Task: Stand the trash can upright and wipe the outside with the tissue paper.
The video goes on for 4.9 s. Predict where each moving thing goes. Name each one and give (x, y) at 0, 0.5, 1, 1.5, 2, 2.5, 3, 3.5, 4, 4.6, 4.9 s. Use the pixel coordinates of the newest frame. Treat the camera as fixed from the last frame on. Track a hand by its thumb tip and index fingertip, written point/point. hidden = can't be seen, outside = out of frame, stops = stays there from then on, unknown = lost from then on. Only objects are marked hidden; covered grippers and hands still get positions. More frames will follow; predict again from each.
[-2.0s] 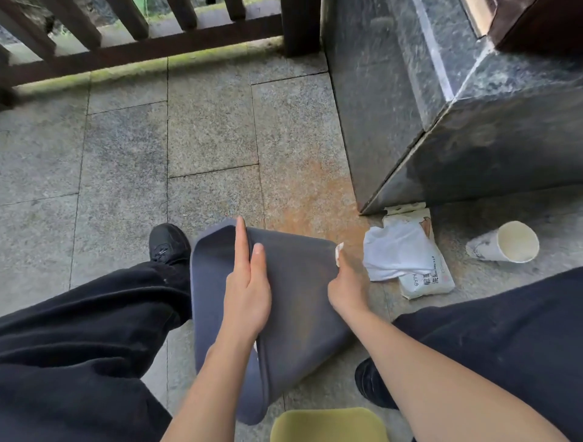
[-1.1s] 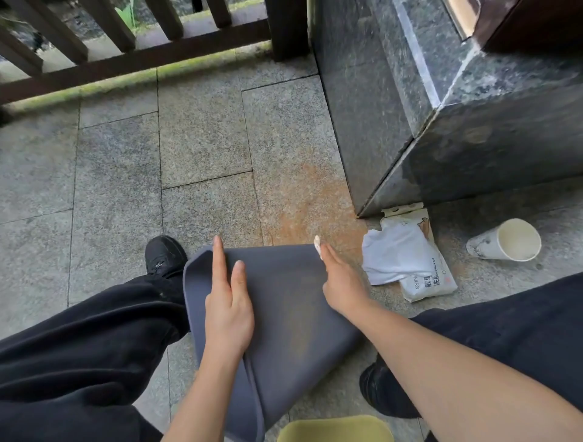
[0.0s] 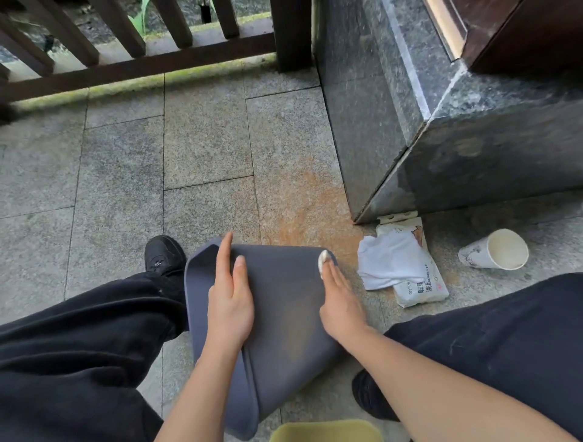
gray plastic trash can: (269, 328) (266, 331) (275, 330) (276, 326) (275, 324) (279, 344) (279, 344) (270, 326) (272, 302) (292, 307) (283, 319)
small wad of white tissue: (323, 261) (271, 268) (333, 270) (250, 299) (347, 299) (316, 297) (317, 308) (339, 285) (228, 287) (315, 261) (234, 300)
left hand: (240, 259)/(231, 233) (226, 261)/(217, 237) (234, 262)/(227, 235) (235, 256)/(227, 231) (248, 252)/(229, 227) (275, 294)/(237, 265) (274, 328)/(250, 296) (238, 316)/(212, 286) (221, 280)/(210, 251) (227, 284)/(216, 262) (221, 284)/(208, 264)
right hand: (332, 298)/(329, 254) (289, 308)/(273, 259) (338, 309)/(341, 264) (272, 358)/(246, 305) (344, 328)/(348, 287) (326, 351)/(318, 293) (324, 354)/(317, 298) (346, 311)/(342, 276) (251, 323)/(231, 288) (319, 291)/(315, 252) (242, 334)/(228, 294)

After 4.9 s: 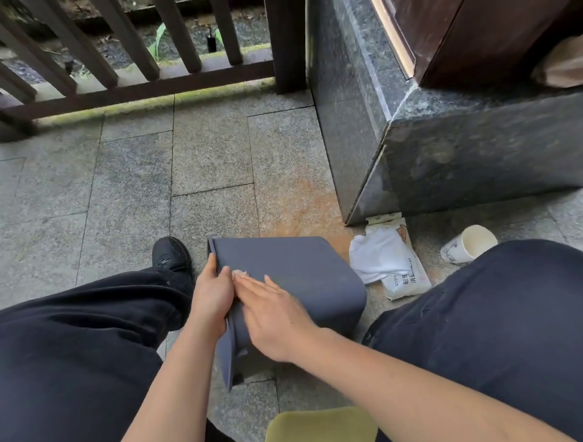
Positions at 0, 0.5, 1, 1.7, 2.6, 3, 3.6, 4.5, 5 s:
gray plastic trash can: (281, 301) (276, 289) (272, 296) (265, 291) (263, 295) (262, 294) (271, 302) stops
small wad of white tissue: (239, 274) (245, 243) (284, 256) (267, 261) (312, 271) (324, 274) (274, 271) (240, 288) (314, 290)
left hand: (226, 267)/(214, 252) (251, 241)/(224, 217) (223, 253)/(221, 230) (233, 262)/(242, 229) (211, 260)/(214, 233) (227, 253)/(219, 226) (226, 258)/(225, 237) (224, 264)/(234, 248) (230, 258)/(235, 239)
right hand: (246, 302)/(234, 269) (246, 301)/(251, 241) (292, 273)/(285, 252) (290, 297)/(269, 255) (319, 310)/(318, 261) (320, 293)/(326, 265) (293, 297)/(276, 267) (259, 326)/(232, 289) (320, 327)/(316, 282)

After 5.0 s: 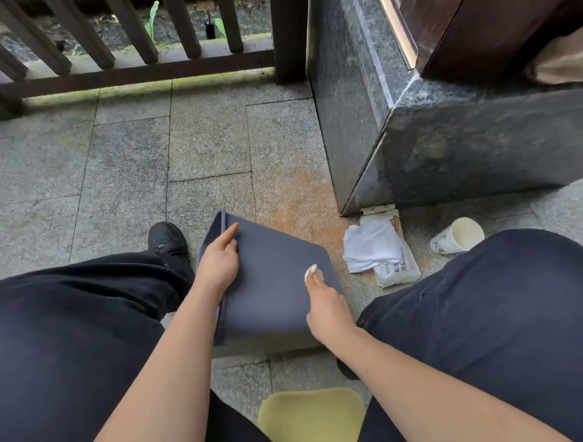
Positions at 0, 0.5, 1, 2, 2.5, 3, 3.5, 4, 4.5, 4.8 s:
gray plastic trash can: (269, 287) (269, 297) (270, 292) (272, 296) (266, 287) (266, 284) (270, 290) (271, 293) (281, 312) (283, 320)
small wad of white tissue: (312, 272) (300, 275) (321, 279) (273, 268) (306, 240) (309, 246) (299, 243) (251, 229) (300, 254) hidden
left hand: (230, 240)/(236, 222) (216, 248)/(218, 234) (224, 241)/(222, 228) (233, 242)/(223, 231) (231, 244)/(218, 223) (250, 250)/(240, 220) (233, 255)/(221, 231) (241, 255)/(240, 250) (233, 237)/(226, 227) (225, 255)/(232, 243)
right hand: (316, 308)/(313, 265) (306, 329)/(306, 270) (303, 320)/(326, 279) (277, 288)/(275, 258) (304, 253)/(311, 238) (306, 244)/(306, 242) (297, 248)/(297, 238) (250, 231)/(247, 227) (302, 254)/(298, 250) (356, 262)/(351, 259)

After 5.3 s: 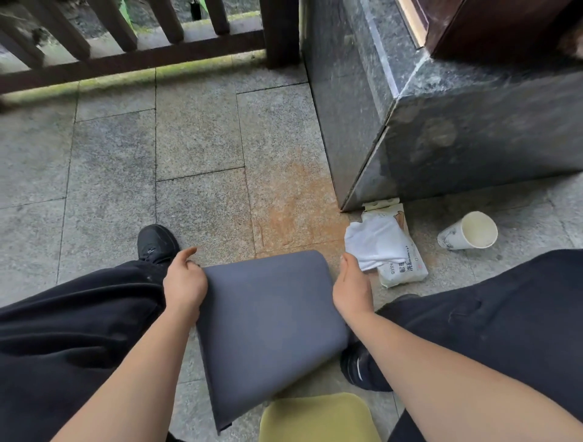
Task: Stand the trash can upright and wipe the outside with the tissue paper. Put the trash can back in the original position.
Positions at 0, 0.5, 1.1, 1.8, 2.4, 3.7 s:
gray plastic trash can: (269, 328) (267, 331) (273, 286) (266, 262) (271, 251) (245, 88)
small wad of white tissue: hidden hidden (308, 223) (324, 222) (304, 233) (293, 131)
left hand: (187, 264)/(196, 247) (190, 265)/(200, 253) (251, 265)/(264, 243) (237, 235)/(208, 199) (247, 215)/(228, 198) (247, 117)/(217, 82)
right hand: (344, 261)/(338, 258) (346, 320)/(345, 309) (316, 231)/(310, 213) (337, 234)/(325, 222) (315, 230)/(316, 244) (298, 134)/(288, 124)

